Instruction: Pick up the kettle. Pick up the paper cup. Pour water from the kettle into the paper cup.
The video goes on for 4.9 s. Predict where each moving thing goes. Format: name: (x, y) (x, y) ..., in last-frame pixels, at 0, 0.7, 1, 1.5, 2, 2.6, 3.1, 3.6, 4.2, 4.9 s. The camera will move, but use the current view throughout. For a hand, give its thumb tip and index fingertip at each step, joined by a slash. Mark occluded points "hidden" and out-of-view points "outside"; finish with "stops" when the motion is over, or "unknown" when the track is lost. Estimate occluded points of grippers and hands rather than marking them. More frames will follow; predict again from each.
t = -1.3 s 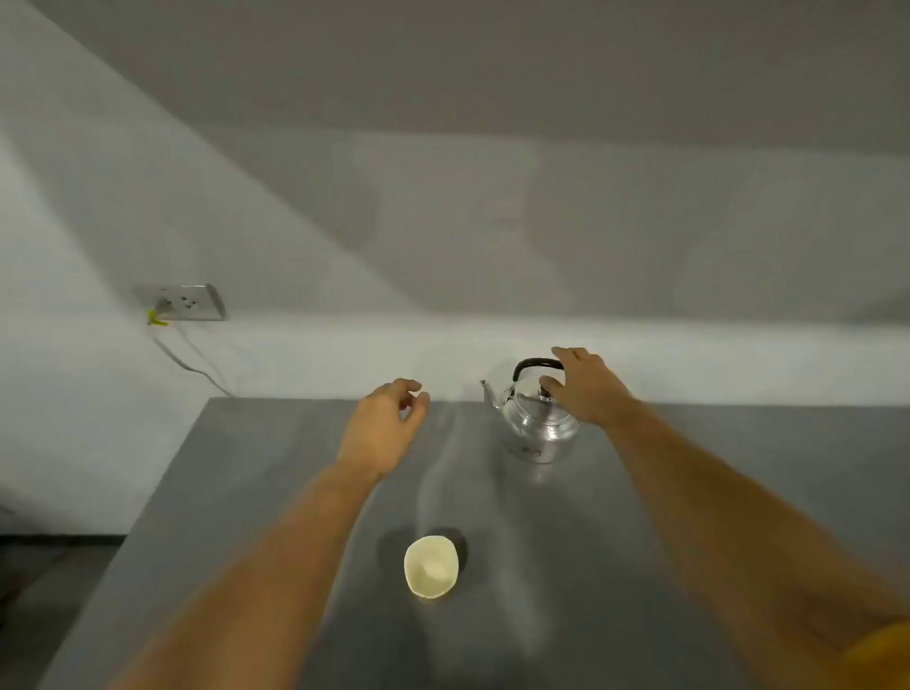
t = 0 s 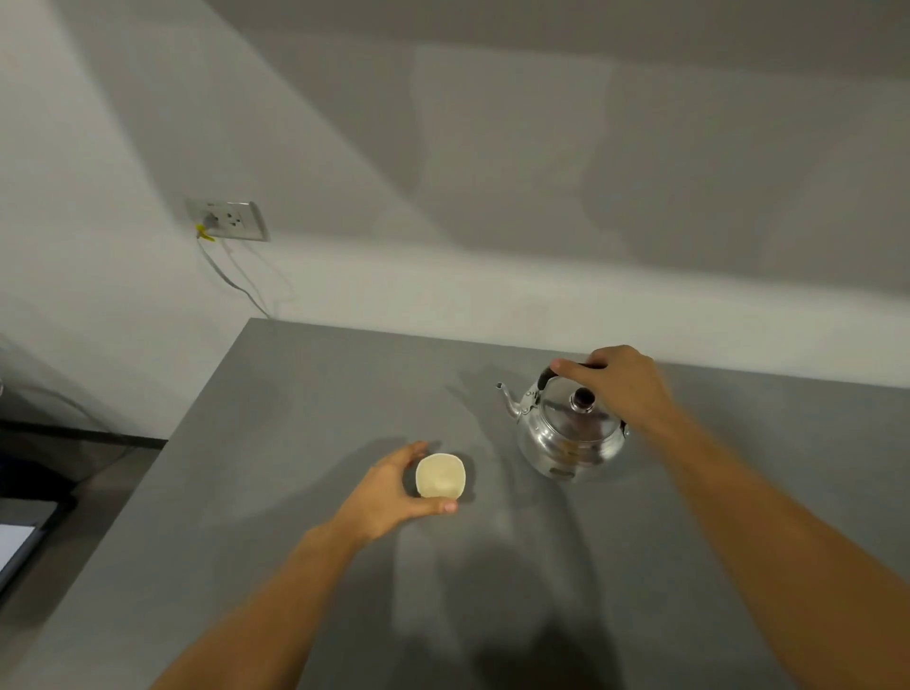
silver metal kettle with black handle: (570, 432) (546, 495) (539, 494) (544, 482) (550, 460) (551, 455) (553, 451) (553, 449) (553, 448) (541, 488)
left hand: (457, 508)/(432, 446) (458, 516)/(433, 473) (456, 519)/(442, 474) stops
right hand: (555, 360)/(585, 389) (492, 435)/(546, 447) (474, 444)/(527, 451) (462, 445)/(505, 444) (461, 440)/(494, 439) (462, 445)/(497, 448) (458, 446)/(495, 447) (458, 449)/(494, 450) (457, 449)/(492, 449) (479, 440)/(530, 446)

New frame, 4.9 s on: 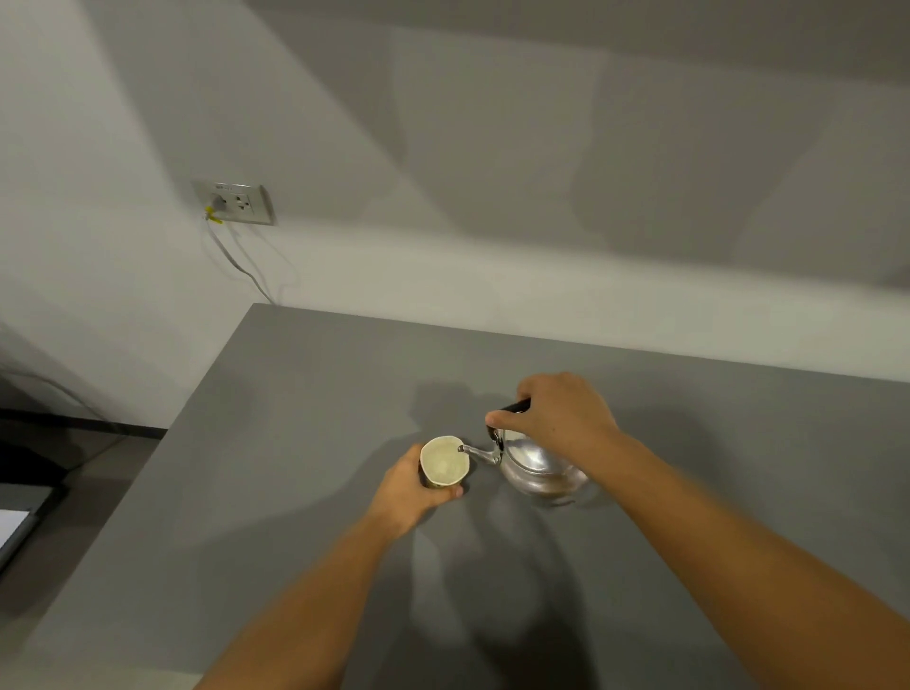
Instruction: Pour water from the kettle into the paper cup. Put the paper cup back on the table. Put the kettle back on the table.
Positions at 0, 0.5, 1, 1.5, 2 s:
silver metal kettle with black handle: (546, 462) (557, 428) (563, 357) (563, 346) (559, 344)
left hand: (467, 497)/(446, 456) (408, 492)/(417, 467) (399, 441)/(403, 428) (410, 408)/(416, 398) (411, 400)/(415, 393)
right hand: (488, 416)/(537, 421) (531, 359)/(569, 384) (550, 295)/(577, 323) (551, 287)/(572, 312) (553, 286)/(570, 306)

